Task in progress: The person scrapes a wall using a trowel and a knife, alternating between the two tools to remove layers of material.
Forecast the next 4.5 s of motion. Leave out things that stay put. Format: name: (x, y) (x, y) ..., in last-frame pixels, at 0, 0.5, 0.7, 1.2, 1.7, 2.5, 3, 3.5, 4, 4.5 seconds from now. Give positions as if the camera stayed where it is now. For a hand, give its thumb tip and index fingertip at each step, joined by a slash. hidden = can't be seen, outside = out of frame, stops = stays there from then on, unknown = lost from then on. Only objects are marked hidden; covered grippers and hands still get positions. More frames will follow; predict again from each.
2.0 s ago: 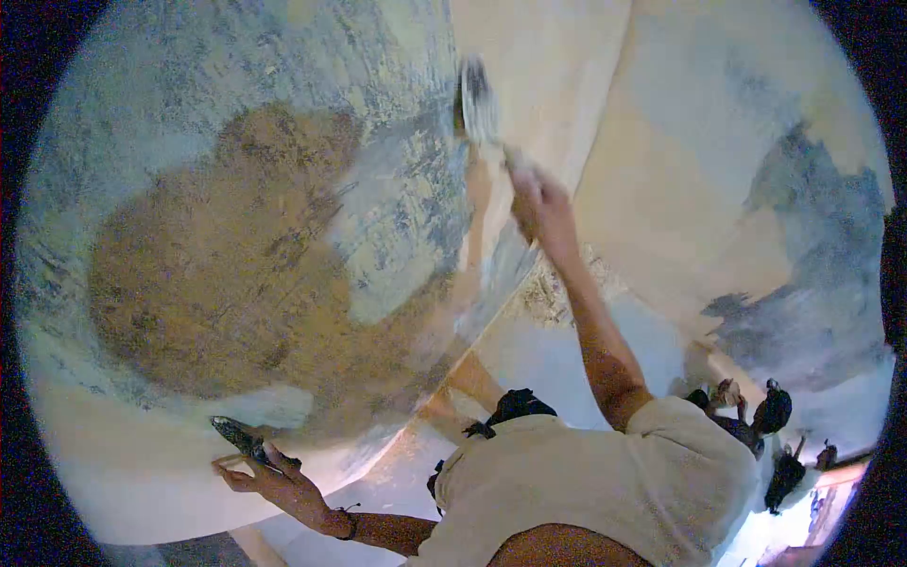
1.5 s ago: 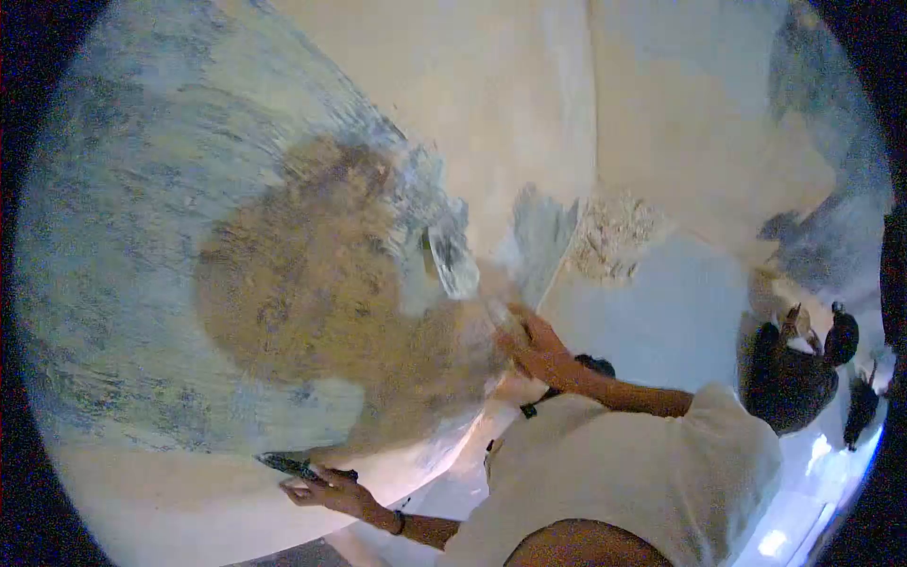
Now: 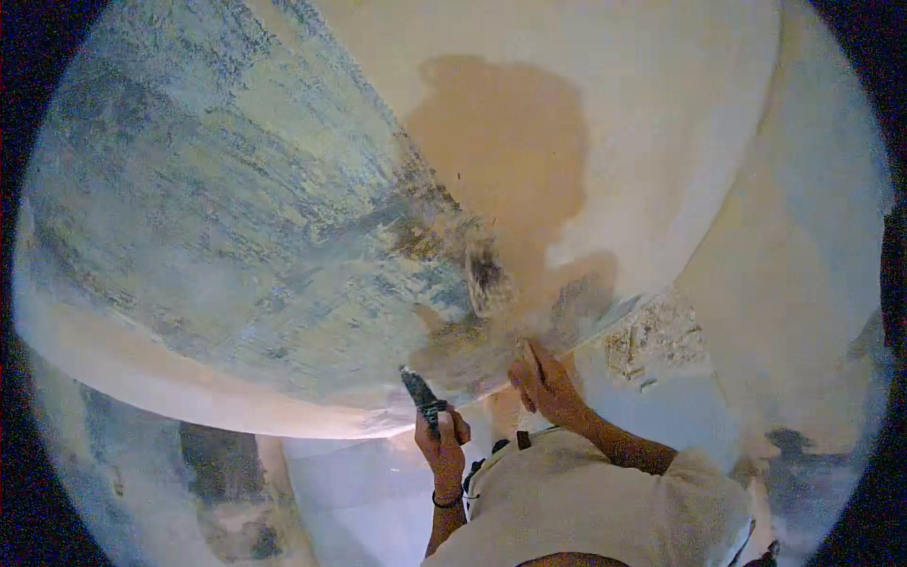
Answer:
metal trowel with pale handle: (502, 315) (469, 241) (500, 305) (533, 290) (518, 310) (508, 287) (457, 171) (513, 290) (486, 253) (496, 239)
black knife: (425, 401) (470, 421) (479, 423) (482, 426) (477, 432) (469, 445) (479, 432) (472, 428) (490, 415) (469, 446)
left hand: (441, 412)/(447, 409) (494, 428)/(497, 427) (502, 433)/(506, 429) (505, 436)/(510, 432) (496, 442)/(505, 437) (488, 452)/(496, 448) (501, 445)/(508, 441) (489, 440)/(499, 438) (513, 432)/(519, 431) (490, 458)/(497, 454)
right hand: (517, 366)/(517, 341) (494, 323)/(488, 283) (522, 357)/(516, 333) (551, 330)/(545, 306) (539, 336)/(537, 341) (522, 327)/(521, 328) (475, 247)/(472, 235) (532, 333)/(532, 339) (498, 324)/(491, 316) (515, 288)/(505, 257)

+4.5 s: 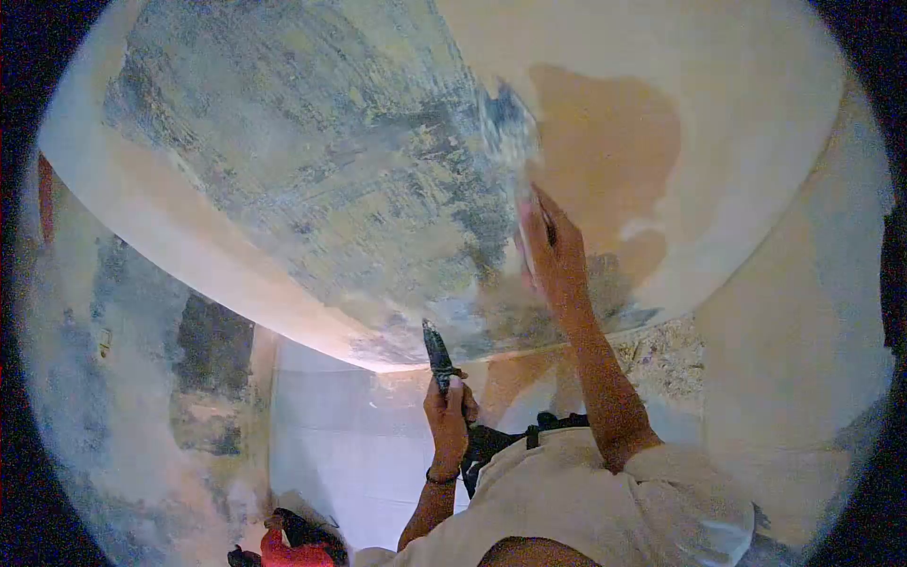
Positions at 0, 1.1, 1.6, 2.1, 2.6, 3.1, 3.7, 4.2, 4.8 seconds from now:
metal trowel with pale handle: (519, 164) (530, 196) (439, 11) (519, 169) outside (460, 100) outside outside (436, 51)
black knife: (439, 360) (450, 373) (448, 367) (453, 370) (467, 361) (466, 359) (467, 376) (468, 372) (473, 363)
left hand: (454, 378)/(463, 379) (463, 392)/(470, 392) (462, 384)/(471, 385) (466, 385)/(474, 387) (479, 378)/(485, 379) (481, 380)/(488, 383) (481, 394)/(485, 395) (481, 393)/(486, 392) (484, 383)/(492, 387)
right hand: (522, 207)/(524, 186) (535, 247)/(531, 215) (448, 38)/(433, 53) (527, 229)/(526, 199) outside (469, 143)/(461, 135) (368, 20)/(378, 20) outside (443, 80)/(437, 91)

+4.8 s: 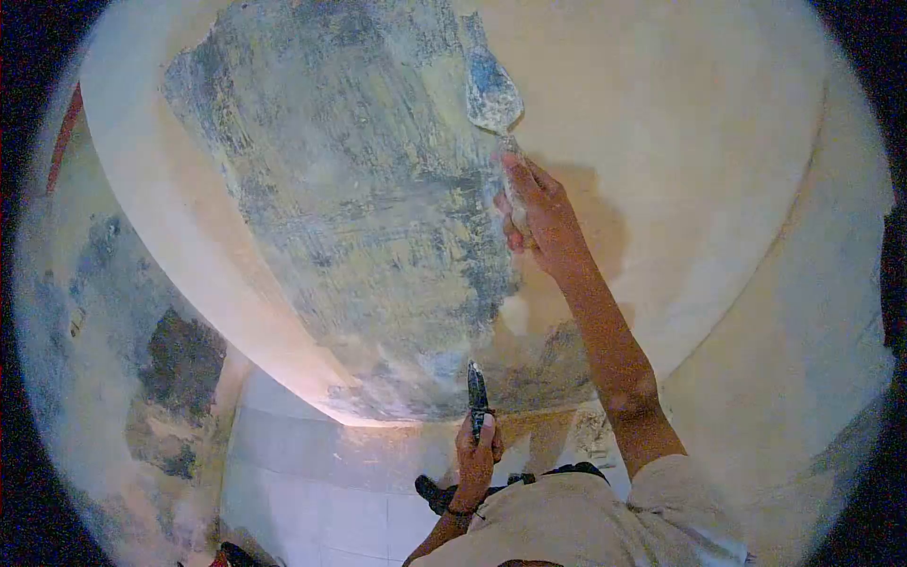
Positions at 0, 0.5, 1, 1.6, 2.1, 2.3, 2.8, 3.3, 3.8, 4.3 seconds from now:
metal trowel with pale handle: (503, 133) (503, 34) (524, 269) (549, 310) (540, 279) (543, 199) (541, 303) (538, 281) (570, 191) (543, 302)
black knife: (478, 400) (490, 387) (474, 399) (468, 369) (436, 381) (440, 377) (449, 389) (442, 381) (431, 342) (374, 319)
left hand: (488, 417)/(494, 422) (501, 406)/(504, 416) (485, 413)/(490, 418) (480, 386)/(485, 393) (450, 396)/(458, 401) (455, 394)/(462, 398) (463, 405)/(470, 411) (456, 392)/(463, 399) (439, 355)/(443, 364) (383, 325)/(386, 332)
right hand: (510, 158)/(492, 163) outside (524, 321)/(537, 303) (554, 349)/(561, 326) (547, 312)/(545, 299) (548, 238)/(544, 227) (542, 339)/(541, 334) (538, 315)/(542, 324) (572, 226)/(568, 241) (537, 346)/(557, 329)

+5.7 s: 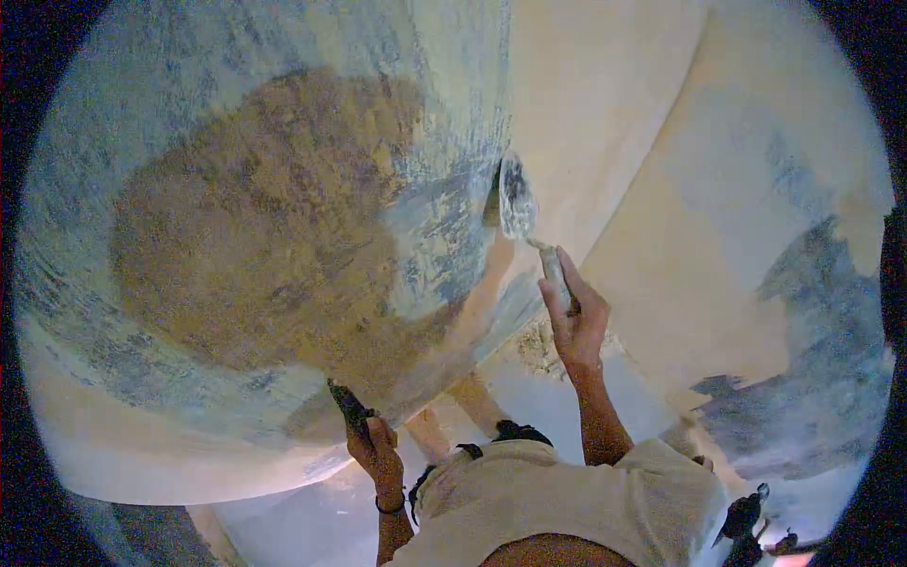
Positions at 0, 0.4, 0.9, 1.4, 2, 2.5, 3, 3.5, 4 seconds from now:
metal trowel with pale handle: (531, 235) (553, 159) (534, 241) (565, 119) (579, 48) (563, 135) (587, 49) (548, 160) (550, 206)
black knife: (353, 412) (372, 402) (372, 396) (388, 397) (381, 399) (378, 416) (380, 403) (378, 413) (386, 397)
left hand: (370, 418)/(370, 416) (389, 410)/(393, 409) (388, 404)/(392, 401) (406, 403)/(408, 401) (397, 406)/(401, 407) (392, 426)/(399, 426) (400, 411)/(402, 412) (397, 422)/(399, 419) (404, 403)/(406, 402)
right hand: (545, 289)/(562, 256) (568, 217)/(592, 180) (547, 288)/(563, 254) (584, 185)/(608, 139) (606, 113)/(631, 74) (582, 197)/(607, 155) (608, 110)/(636, 72) (565, 222)/(590, 179) (570, 254)/(587, 217)

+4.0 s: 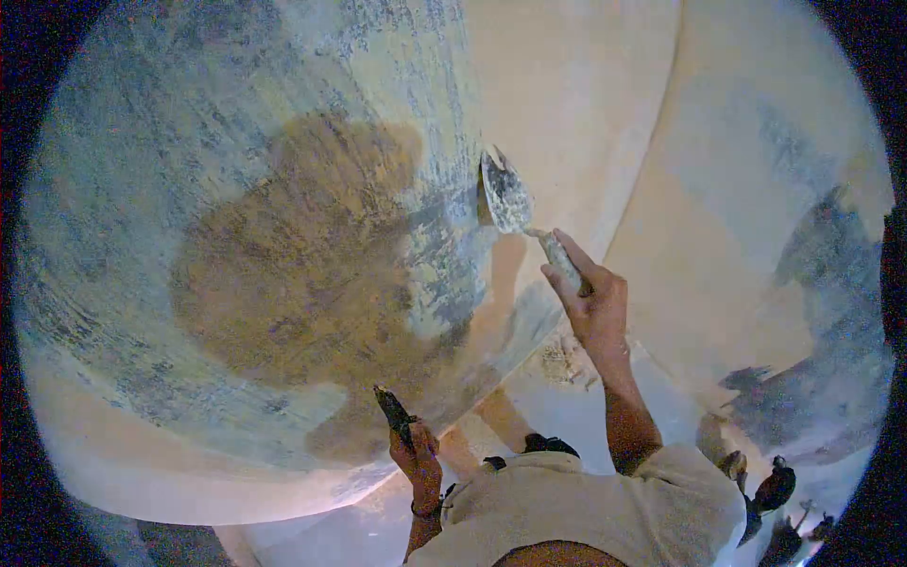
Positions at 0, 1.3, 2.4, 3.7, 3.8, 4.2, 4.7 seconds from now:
metal trowel with pale handle: (526, 227) (531, 135) (543, 103) (576, 116) (529, 128) (508, 359) (529, 342)
black knife: (395, 417) (419, 414) (414, 414) (430, 411) (434, 413) (469, 396) (476, 356)
left hand: (412, 421)/(415, 420) (435, 417)/(437, 418) (430, 417)/(435, 423) (446, 417)/(449, 420) (451, 417)/(453, 420) (485, 407)/(484, 413) (497, 372)/(486, 369)
right hand: (549, 271)/(563, 233) (550, 191)/(568, 148) (557, 155)/(582, 114) (556, 121)/(567, 81) (544, 185)/(562, 149) (519, 395)/(526, 375) (546, 376)/(545, 360)

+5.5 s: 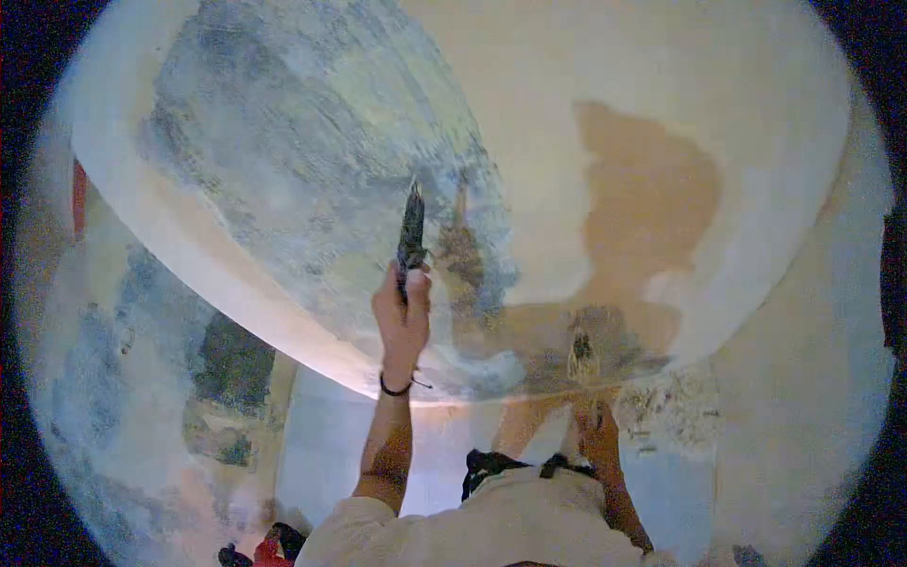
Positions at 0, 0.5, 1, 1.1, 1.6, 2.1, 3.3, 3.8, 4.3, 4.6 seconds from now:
metal trowel with pale handle: (587, 380) (597, 384) (550, 311) (536, 277) (388, 104) (358, 66) (273, 24) (274, 3) outside (286, 29)
black knife: (411, 237) (340, 114) (321, 117) (299, 122) (317, 350) (327, 437) (376, 459) (374, 472) (368, 471) (363, 474)
left hand: (415, 267)/(423, 273) (346, 138)/(328, 156) (318, 148)/(296, 148) (301, 150)/(281, 154) (321, 365)/(326, 368) (332, 451)/(346, 455) (377, 479)/(387, 482) (375, 491)/(386, 495) (367, 486)/(381, 490) (364, 489)/(376, 491)
right hand: (576, 420)/(592, 401) (590, 424)/(607, 406) (563, 370)/(569, 347) (548, 334)/(556, 290) (394, 151)/(428, 110) (351, 98)/(401, 58) (267, 65)/(344, 31) (263, 35)/(324, 7) outside (274, 63)/(333, 17)

